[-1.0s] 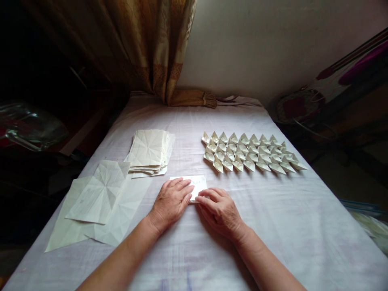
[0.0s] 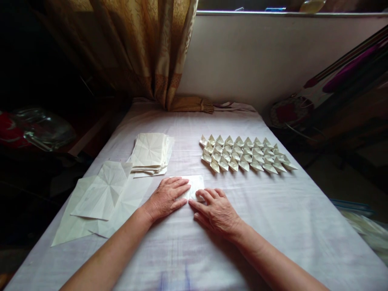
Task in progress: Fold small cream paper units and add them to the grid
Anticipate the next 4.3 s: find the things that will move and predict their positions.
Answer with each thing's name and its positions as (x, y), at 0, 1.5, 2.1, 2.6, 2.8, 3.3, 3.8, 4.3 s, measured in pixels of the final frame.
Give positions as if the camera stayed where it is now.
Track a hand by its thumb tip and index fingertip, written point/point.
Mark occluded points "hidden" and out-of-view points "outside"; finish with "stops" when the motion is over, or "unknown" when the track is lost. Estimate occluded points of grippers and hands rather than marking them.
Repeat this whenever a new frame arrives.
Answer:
folded cream paper sheet: (189, 188) (186, 188) (187, 189) (187, 189) (187, 189) (189, 191) (193, 199) (192, 202)
left hand: (186, 200)/(192, 187) (170, 202)/(180, 199) (163, 210)/(173, 204) (174, 200)/(172, 204) (172, 200)/(172, 207) (186, 208)/(183, 212) (186, 215)/(195, 205) (180, 217)/(192, 212)
right hand: (195, 214)/(190, 202) (189, 216)/(183, 200) (207, 216)/(198, 199) (205, 209)/(203, 194) (206, 209)/(204, 194) (208, 211)/(203, 198) (204, 213)/(197, 214) (204, 217)/(196, 214)

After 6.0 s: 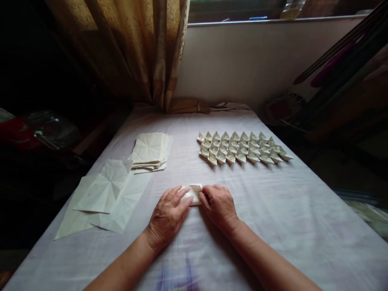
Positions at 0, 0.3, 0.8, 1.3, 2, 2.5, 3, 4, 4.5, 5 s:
left hand: (187, 206)/(193, 198) (197, 220)/(201, 201) (196, 219)/(201, 200) (196, 217)/(201, 199) (197, 218)/(200, 201) (196, 215)/(200, 200) (194, 216)/(203, 202) (196, 216)/(204, 203) (187, 219)/(196, 206) (176, 221)/(185, 206)
right hand: (202, 191)/(203, 198) (202, 190)/(204, 196) (202, 189)/(202, 187) (202, 188)/(203, 184) (201, 191)/(196, 187) (202, 198)/(198, 187) (206, 196)/(201, 183) (204, 199)/(201, 186) (209, 217)/(203, 200) (202, 217)/(197, 197)

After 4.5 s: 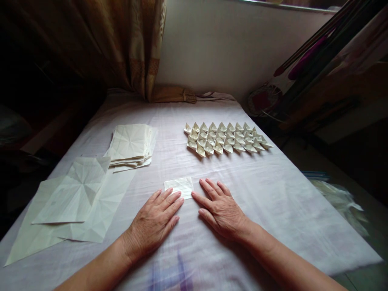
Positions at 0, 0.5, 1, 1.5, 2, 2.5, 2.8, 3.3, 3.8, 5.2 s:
left hand: (176, 216)/(185, 201) (164, 219)/(173, 203) (166, 216)/(173, 203) (169, 211)/(175, 193) (170, 212)/(177, 195) (166, 215)/(175, 196) (160, 211)/(168, 190) (181, 222)/(184, 192) (171, 223)/(178, 198) (170, 205)/(176, 193)
right hand: (199, 210)/(192, 194) (191, 211)/(186, 192) (180, 206)/(182, 183) (184, 208)/(185, 184) (177, 214)/(177, 187) (188, 210)/(186, 185) (188, 210)/(186, 185) (189, 210)/(186, 185) (190, 209)/(188, 185) (218, 167)/(225, 155)

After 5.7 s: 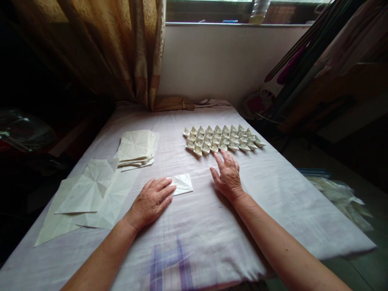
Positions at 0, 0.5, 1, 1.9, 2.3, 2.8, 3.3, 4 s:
left hand: (169, 197)/(176, 188) (171, 197)/(175, 187) (175, 191)/(179, 194) (171, 190)/(177, 187) (175, 197)/(179, 192) (175, 195)/(175, 197) (176, 192)/(175, 181) (174, 190)/(175, 187)
right hand: (212, 168)/(214, 154) (186, 195)/(184, 188) (184, 194)/(183, 187) (187, 190)/(183, 190) (186, 192)/(183, 192) (189, 192)/(189, 194) (188, 184)/(190, 190) (186, 184)/(189, 188)

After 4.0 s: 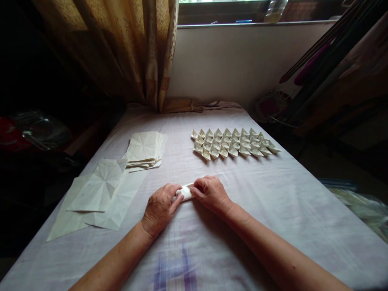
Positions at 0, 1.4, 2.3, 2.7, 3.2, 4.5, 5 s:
left hand: (180, 194)/(181, 191) (185, 212)/(189, 196) (184, 210)/(188, 195) (185, 210)/(189, 196) (185, 209)/(188, 195) (175, 212)/(180, 203) (172, 211)/(180, 202)
right hand: (193, 188)/(196, 193) (192, 185)/(196, 192) (191, 185)/(195, 192) (192, 185)/(192, 185) (190, 189)/(191, 188) (196, 209)/(187, 196) (194, 212)/(185, 200)

